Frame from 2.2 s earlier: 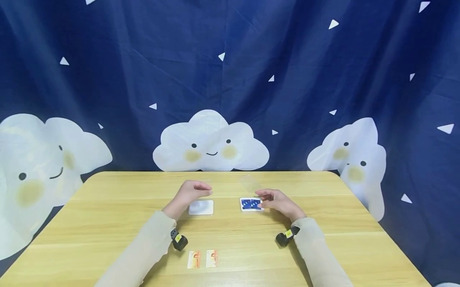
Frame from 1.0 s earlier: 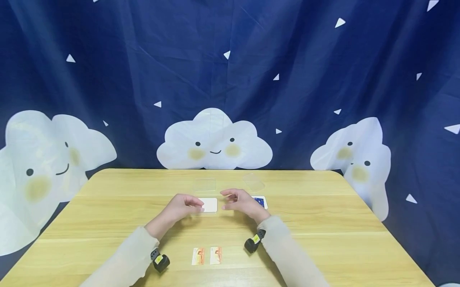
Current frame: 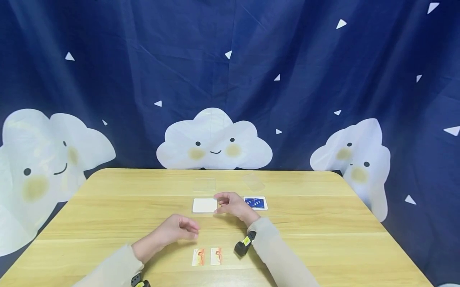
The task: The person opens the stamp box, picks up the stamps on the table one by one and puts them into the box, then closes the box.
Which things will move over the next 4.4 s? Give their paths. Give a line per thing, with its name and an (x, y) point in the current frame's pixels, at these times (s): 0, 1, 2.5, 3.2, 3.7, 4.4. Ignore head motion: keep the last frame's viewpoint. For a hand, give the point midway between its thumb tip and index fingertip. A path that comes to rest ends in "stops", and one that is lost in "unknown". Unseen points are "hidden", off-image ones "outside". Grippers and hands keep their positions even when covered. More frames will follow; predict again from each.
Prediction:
left hand: (196, 235) (195, 249) stops

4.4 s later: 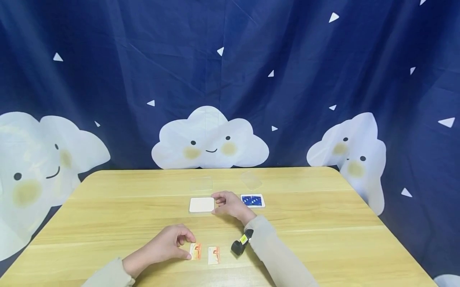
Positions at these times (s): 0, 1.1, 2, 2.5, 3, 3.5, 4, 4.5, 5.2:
orange and white stamp: (195, 251) (196, 249) (195, 246) (197, 239) (198, 223) (203, 209) (206, 204) stops
left hand: (192, 252) (191, 249) (192, 242) (193, 234) (195, 218) (197, 204) (199, 199) stops

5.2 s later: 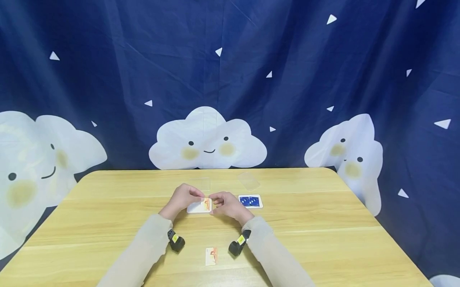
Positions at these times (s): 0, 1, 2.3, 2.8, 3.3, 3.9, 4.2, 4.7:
left hand: (200, 199) (201, 200) (204, 204) (206, 216) (205, 231) (207, 248) (206, 253) (207, 256)

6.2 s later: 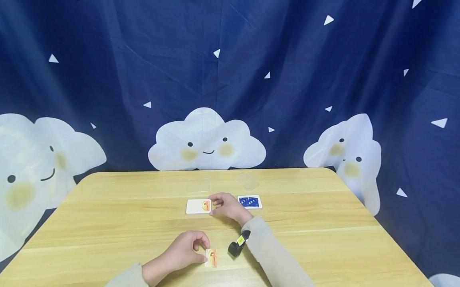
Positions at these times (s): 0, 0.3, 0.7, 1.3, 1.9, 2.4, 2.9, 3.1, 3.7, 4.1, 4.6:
orange and white stamp: (211, 257) (212, 257) (210, 257) (209, 254) (206, 241) (201, 226) (198, 214) (197, 210) (193, 206) stops
left hand: (207, 258) (206, 256) (206, 253) (205, 248) (201, 236) (196, 221) (191, 210) (190, 205) (188, 201) stops

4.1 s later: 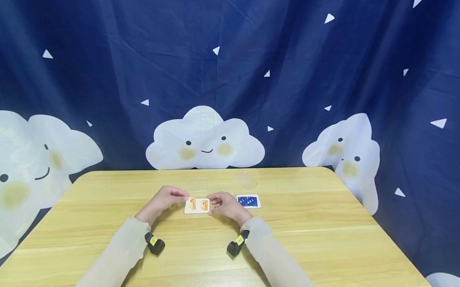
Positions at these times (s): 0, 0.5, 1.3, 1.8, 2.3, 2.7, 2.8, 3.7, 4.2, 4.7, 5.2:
left hand: (186, 198) (186, 198) (186, 201) (186, 201) (186, 199) (184, 194) (184, 192) (183, 182) (185, 183) stops

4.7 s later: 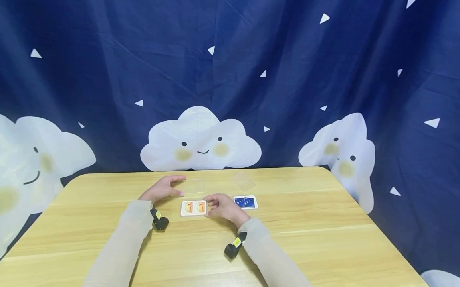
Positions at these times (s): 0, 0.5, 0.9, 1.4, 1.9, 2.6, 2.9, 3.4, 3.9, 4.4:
clear plastic box lid: (193, 186) (194, 185) (192, 186) (190, 185) (187, 188) (191, 199) (193, 205) stops
left hand: (182, 186) (183, 187) (183, 186) (180, 184) (178, 187) (181, 198) (181, 203) (182, 206) stops

